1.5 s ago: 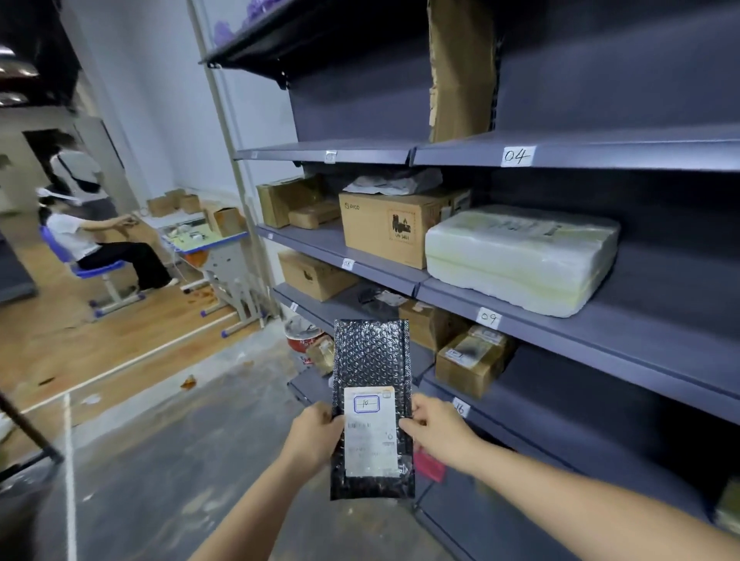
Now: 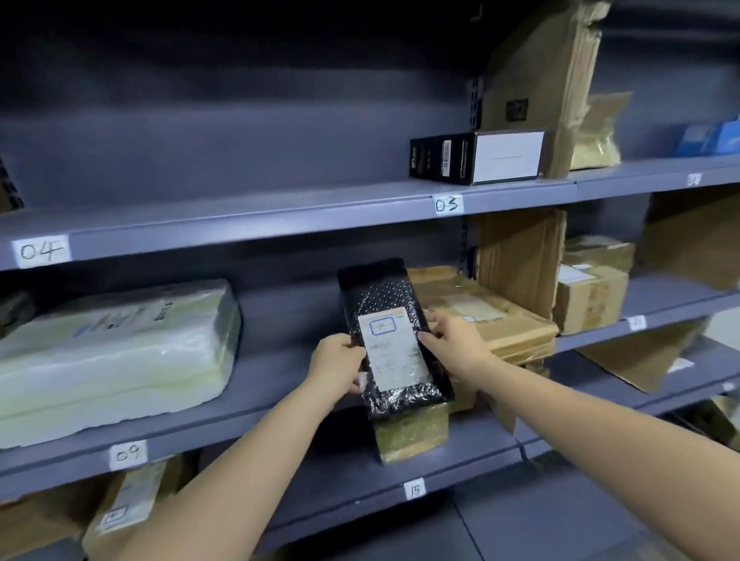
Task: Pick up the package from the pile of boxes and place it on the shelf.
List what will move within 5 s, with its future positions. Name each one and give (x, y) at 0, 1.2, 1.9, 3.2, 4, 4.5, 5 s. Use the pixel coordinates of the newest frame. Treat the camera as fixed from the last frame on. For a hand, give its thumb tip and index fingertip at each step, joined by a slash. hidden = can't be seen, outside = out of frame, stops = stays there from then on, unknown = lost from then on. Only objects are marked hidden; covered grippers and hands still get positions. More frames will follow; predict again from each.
black bubble mailer: (393, 339) (430, 298) (444, 292) hidden hidden hidden hidden
left hand: (356, 356)/(365, 356) (414, 298)/(406, 293) (451, 286)/(445, 280) outside outside outside outside
right hand: (421, 334)/(416, 319) (459, 293)/(451, 292) (494, 283)/(484, 273) outside outside outside outside

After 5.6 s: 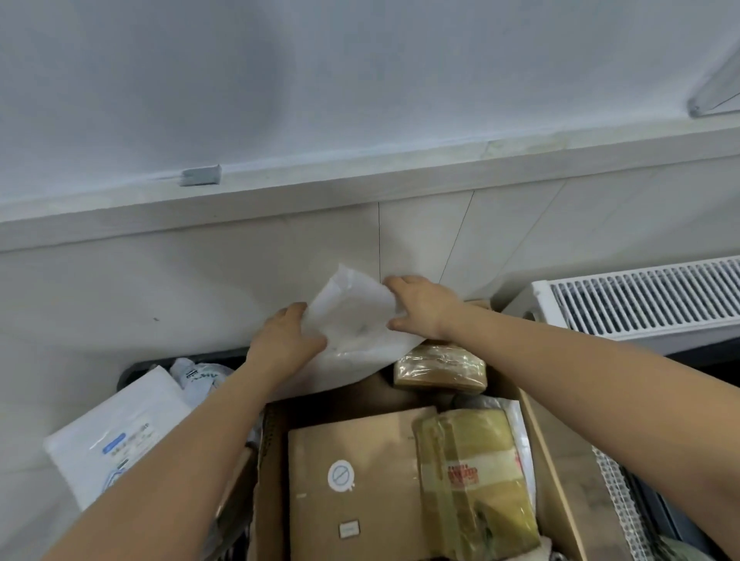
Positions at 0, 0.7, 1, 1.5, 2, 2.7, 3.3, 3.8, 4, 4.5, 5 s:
white padded plastic package: (347, 333) (356, 389) (357, 402) (363, 457) (340, 485) (329, 506) outside hidden hidden hidden hidden
left hand: (326, 336)/(307, 306) (326, 431)/(332, 414) (336, 452)/(331, 401) (314, 523)/(322, 452) (295, 528)/(264, 462) (267, 509)/(254, 491) outside unknown
right hand: (388, 322)/(385, 283) (413, 420)/(410, 417) (418, 444)/(413, 442) (426, 406)/(423, 415) (368, 454)/(381, 467) (367, 461)/(383, 450) (297, 529)/(324, 469) unknown

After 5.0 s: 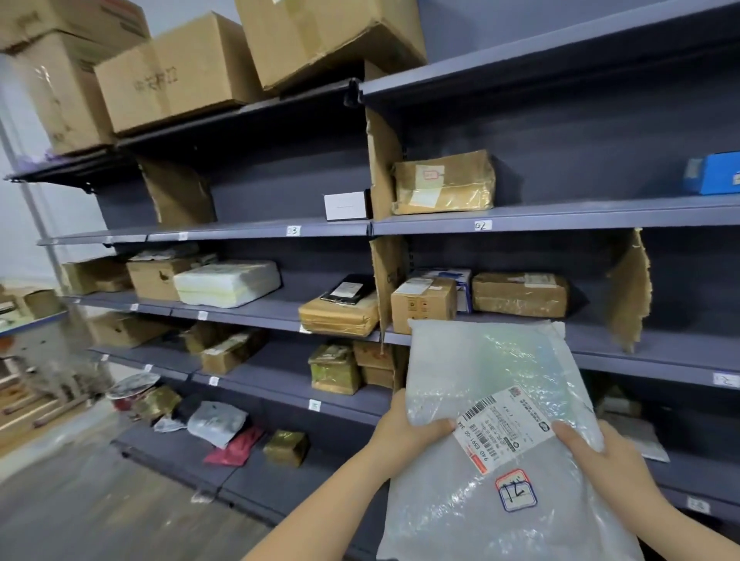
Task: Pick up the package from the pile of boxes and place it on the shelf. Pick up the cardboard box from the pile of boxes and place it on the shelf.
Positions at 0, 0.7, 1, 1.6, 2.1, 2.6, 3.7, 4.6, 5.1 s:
white padded plastic package: (503, 442) (465, 441) (566, 461) outside outside (715, 330) outside outside outside
left hand: (457, 423)/(432, 394) (438, 424)/(422, 397) (525, 437)/(492, 397) outside (704, 307)/(655, 306) (668, 311)/(639, 324) (723, 329)/(699, 324) outside outside
right hand: (552, 423)/(564, 429) (528, 417)/(540, 421) (639, 443)/(650, 444) outside outside outside outside outside outside

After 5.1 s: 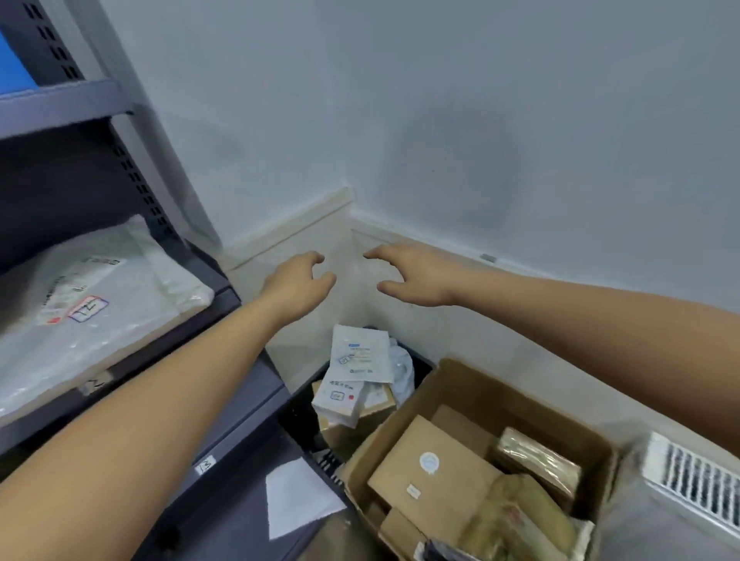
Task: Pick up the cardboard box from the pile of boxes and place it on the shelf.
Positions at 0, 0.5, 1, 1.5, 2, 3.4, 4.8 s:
flat taped cardboard box labeled 02: (538, 465) (538, 465) (527, 446) (535, 475) (536, 477) (544, 330) (227, 510)
left hand: (331, 272)/(319, 254) (439, 356)/(437, 341) (493, 412)/(488, 397) (518, 423)/(496, 434) (510, 432)/(512, 445) (502, 338)/(496, 305) outside/(107, 487)
right hand: (379, 283)/(368, 251) (483, 379)/(486, 355) (531, 446)/(546, 428) (570, 452)/(582, 480) (565, 457)/(576, 477) (598, 355)/(615, 346) (263, 555)/(328, 424)

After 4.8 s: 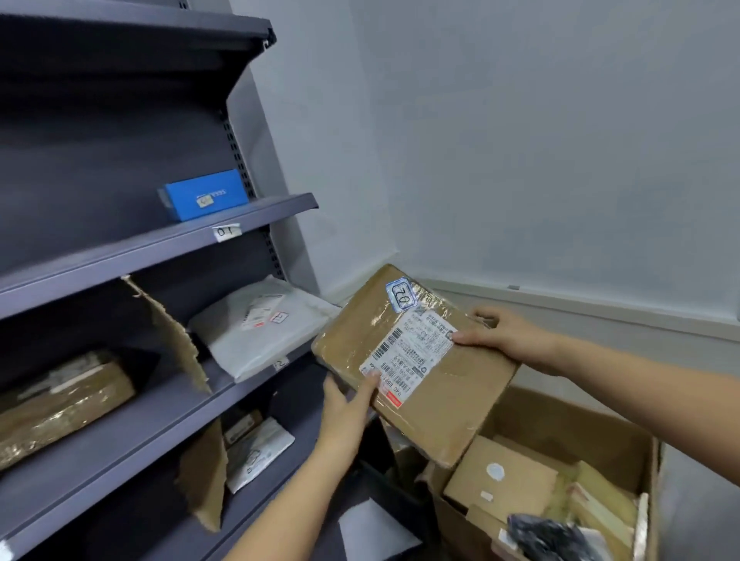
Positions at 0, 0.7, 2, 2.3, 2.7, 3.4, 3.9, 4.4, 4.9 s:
flat taped cardboard box labeled 02: (416, 362) (382, 420) (284, 384) (280, 396) (237, 445) outside outside outside outside
left hand: (381, 367)/(351, 366) (312, 404)/(309, 404) (256, 403)/(233, 409) (244, 412)/(217, 422) (189, 476)/(162, 484) outside outside outside outside
right hand: (453, 342)/(454, 325) (405, 373)/(389, 353) (340, 347)/(327, 362) (319, 346)/(309, 369) (277, 385)/(268, 405) outside outside outside outside

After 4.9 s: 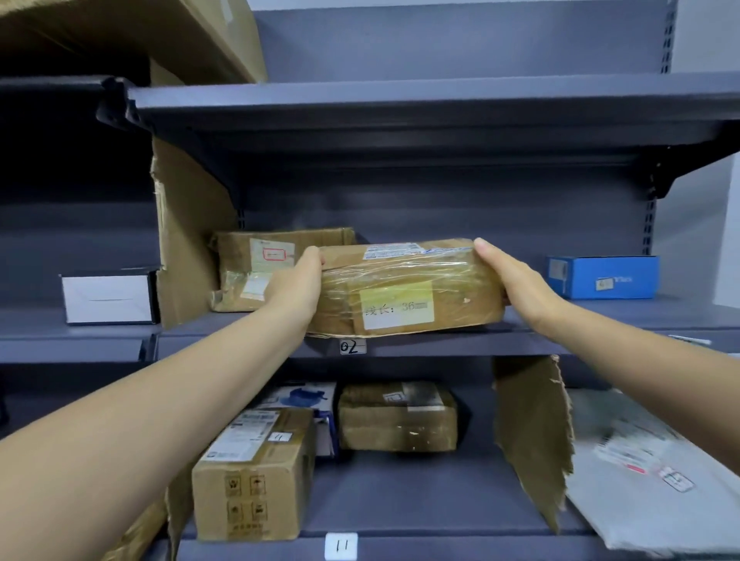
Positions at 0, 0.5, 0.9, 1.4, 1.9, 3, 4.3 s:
flat taped cardboard box labeled 02: (402, 288) (448, 278) (431, 281) (426, 281) (426, 280) (434, 283) hidden
left hand: (317, 252)/(326, 270) (412, 250)/(377, 257) (400, 277)/(369, 258) (385, 275)/(368, 257) (383, 260)/(367, 241) (436, 265)/(435, 248) unknown
right hand: (475, 237)/(461, 266) (501, 252)/(492, 266) (476, 252)/(478, 265) (475, 249)/(485, 256) (489, 266)/(503, 261) (567, 280)/(571, 253) unknown

